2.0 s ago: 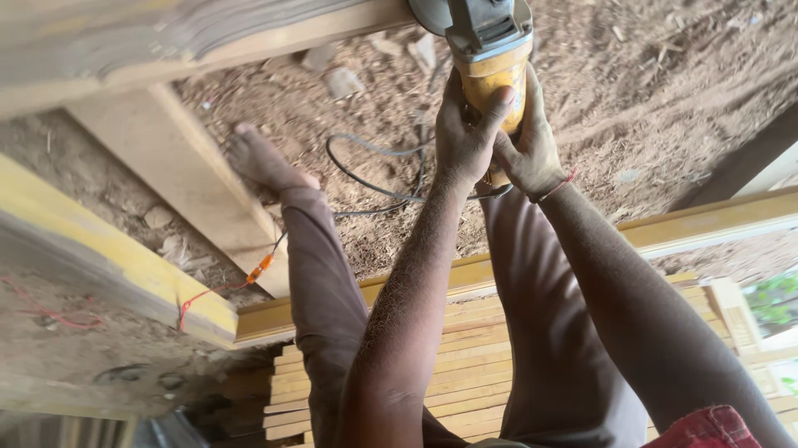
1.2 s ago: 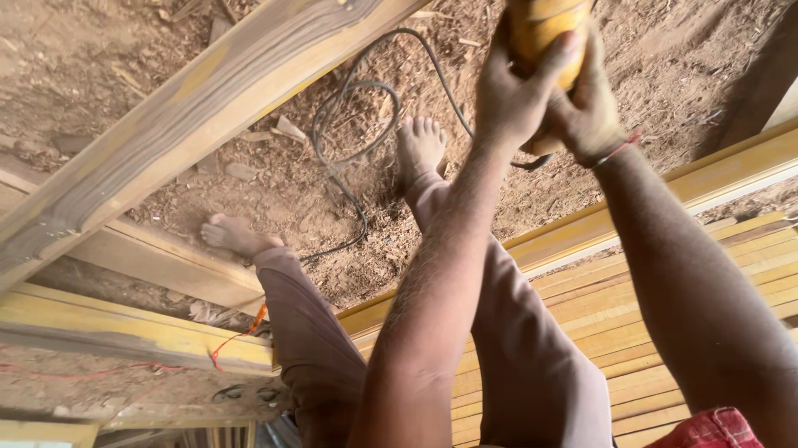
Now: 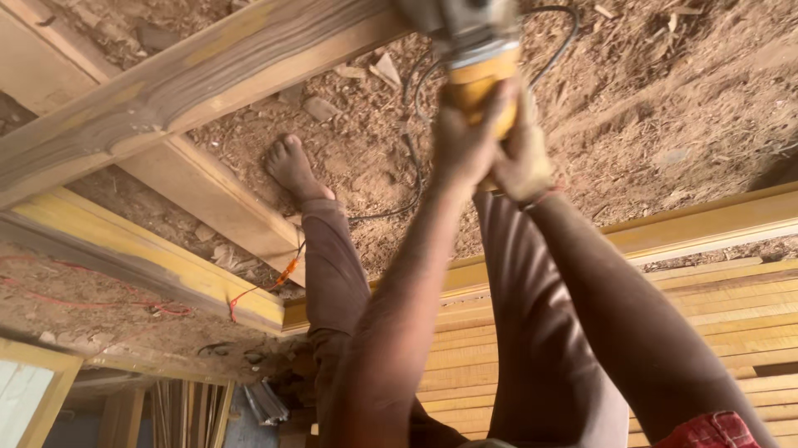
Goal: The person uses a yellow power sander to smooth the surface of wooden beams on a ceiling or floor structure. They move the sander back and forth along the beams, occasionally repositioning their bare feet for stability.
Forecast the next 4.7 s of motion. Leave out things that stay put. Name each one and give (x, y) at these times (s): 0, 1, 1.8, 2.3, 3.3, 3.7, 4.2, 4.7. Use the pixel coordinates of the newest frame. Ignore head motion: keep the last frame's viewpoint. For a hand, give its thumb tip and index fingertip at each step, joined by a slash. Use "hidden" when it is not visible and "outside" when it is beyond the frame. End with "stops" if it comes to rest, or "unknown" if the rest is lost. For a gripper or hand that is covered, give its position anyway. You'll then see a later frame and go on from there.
yellow power sander: (481, 77) (712, 56) (348, 152) (173, 210) (304, 173) (494, 113) (774, 37) (663, 38)
left hand: (509, 86)/(501, 71) (548, 10)/outside (344, 198)/(351, 164) (162, 233)/(192, 194) (303, 201)/(310, 159) (505, 157)/(487, 112) (478, 35)/outside (223, 100)/(120, 91)
right hand: (483, 125)/(517, 66) (718, 71)/(766, 16) (336, 208)/(372, 153) (190, 251)/(180, 205) (322, 209)/(329, 151) (497, 169)/(532, 98) (793, 29)/outside (625, 88)/(711, 20)

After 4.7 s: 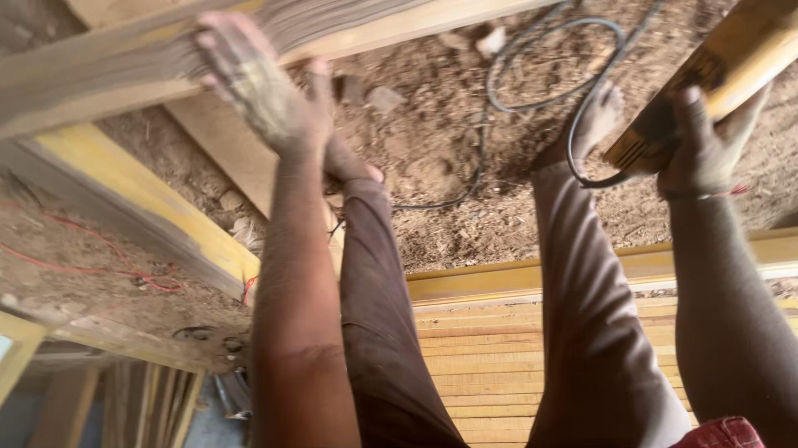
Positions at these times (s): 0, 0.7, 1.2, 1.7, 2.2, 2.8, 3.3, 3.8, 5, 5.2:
yellow power sander: (723, 68) (440, 93) (116, 42) (510, 133) (763, 303) (705, 342) (783, 334) outside outside (794, 220)
black power cord: (499, 106) (499, 106) (499, 106) (467, 314) (502, 232) (766, 106) outside outside outside outside
left hand: (311, 42)/(218, 8) (117, 82)/(37, 87) (317, 247)/(297, 233) (471, 325)/(461, 320) (568, 203)/(569, 180) outside outside outside outside (789, 236)/(784, 208)
right hand: (687, 105)/(761, 62) (410, 154)/(452, 99) (166, 97)/(157, 6) (494, 241)/(484, 179) (750, 307)/(723, 289) (761, 312)/(741, 288) outside/(782, 312) outside outside/(795, 216) outside/(771, 227)

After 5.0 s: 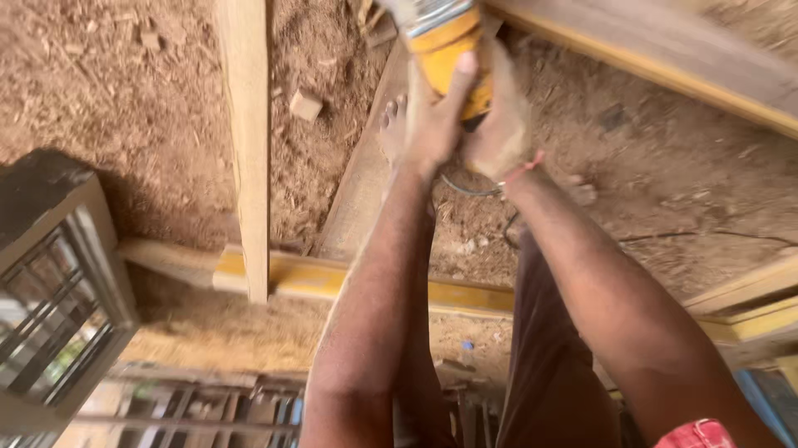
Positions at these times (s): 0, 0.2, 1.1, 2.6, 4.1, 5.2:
yellow power sander: (446, 50) (507, 41) (793, 107) outside (797, 85) (718, 3)
left hand: (469, 53)/(442, 35) (538, 47)/(503, 25) outside/(760, 94) outside outside/(787, 61) (759, 16)/outside
right hand: (440, 91)/(494, 21) (482, 100)/(547, 27) (755, 104)/(752, 84) (473, 33)/outside (740, 105)/outside (666, 38)/(717, 15)

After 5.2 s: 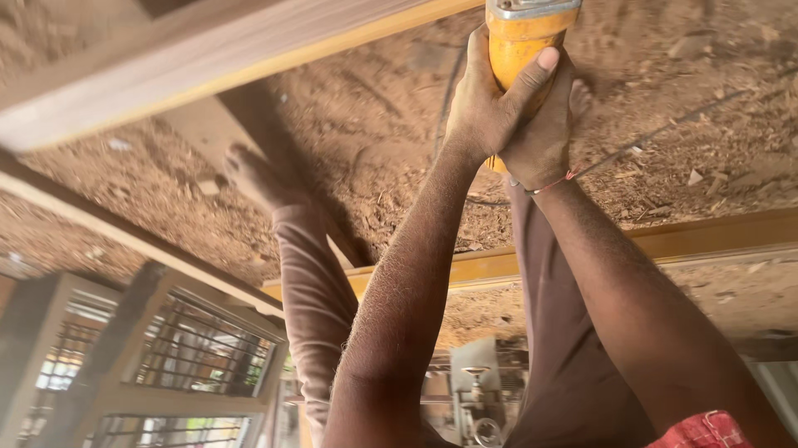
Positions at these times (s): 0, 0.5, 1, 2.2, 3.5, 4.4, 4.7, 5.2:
yellow power sander: (526, 44) (289, 134) (172, 160) outside (498, 79) (164, 190) (184, 179) (517, 131)
left hand: (552, 61)/(500, 27) (290, 147)/(284, 115) (135, 169)/(164, 134) outside (529, 100)/(487, 65) (138, 202)/(160, 164) (161, 199)/(178, 153) (536, 147)/(503, 89)
right hand: (483, 105)/(538, 50) (273, 189)/(298, 130) (214, 194)/(190, 130) outside (474, 122)/(525, 79) (204, 219)/(177, 172) (225, 210)/(199, 149) (500, 185)/(555, 116)

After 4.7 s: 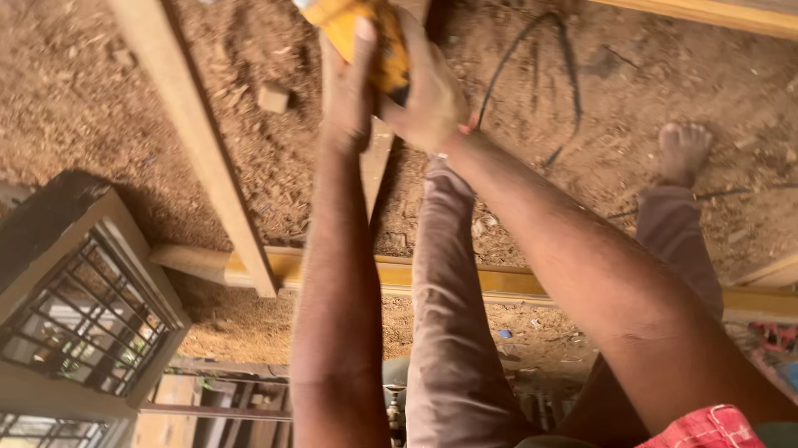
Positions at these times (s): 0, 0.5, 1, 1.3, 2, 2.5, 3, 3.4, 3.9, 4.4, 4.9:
yellow power sander: (362, 35) (739, 80) outside outside outside (731, 54) (647, 1) outside outside outside outside
left hand: (366, 37)/(347, 5) (772, 93)/(716, 44) outside outside outside (772, 63)/(700, 32) (687, 11)/outside outside outside outside outside
right hand: (375, 96)/(407, 1) (702, 130)/(783, 72) outside outside outside (694, 109)/(773, 51) (621, 88)/(690, 2) outside outside outside outside

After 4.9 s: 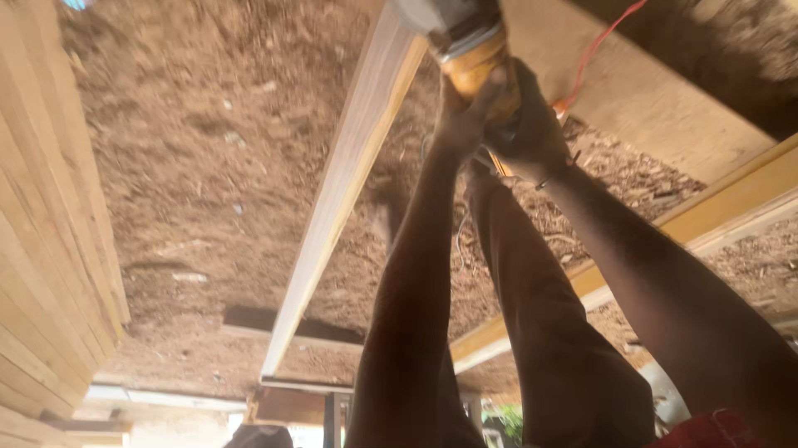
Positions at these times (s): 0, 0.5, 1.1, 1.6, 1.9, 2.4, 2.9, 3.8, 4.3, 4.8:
yellow power sander: (478, 68) (341, 240) (368, 264) (438, 188) (423, 120) (436, 98) (454, 107) (663, 182) (425, 110) (389, 111)
left hand: (499, 66)/(475, 41) (348, 260)/(355, 240) (379, 291)/(371, 248) (464, 215)/(448, 181) (437, 127)/(427, 99) (471, 137)/(440, 97) (481, 124)/(464, 88) (684, 215)/(644, 158) (454, 132)/(411, 86) (423, 131)/(386, 86)
right hand: (474, 122)/(506, 44) (473, 110)/(481, 99) (450, 180)/(422, 151) (439, 237)/(480, 183) (417, 155)/(453, 107) (429, 164)/(487, 98) (440, 153)/(500, 94) (617, 197)/(654, 186) (390, 157)/(463, 112) (379, 164)/(423, 106)

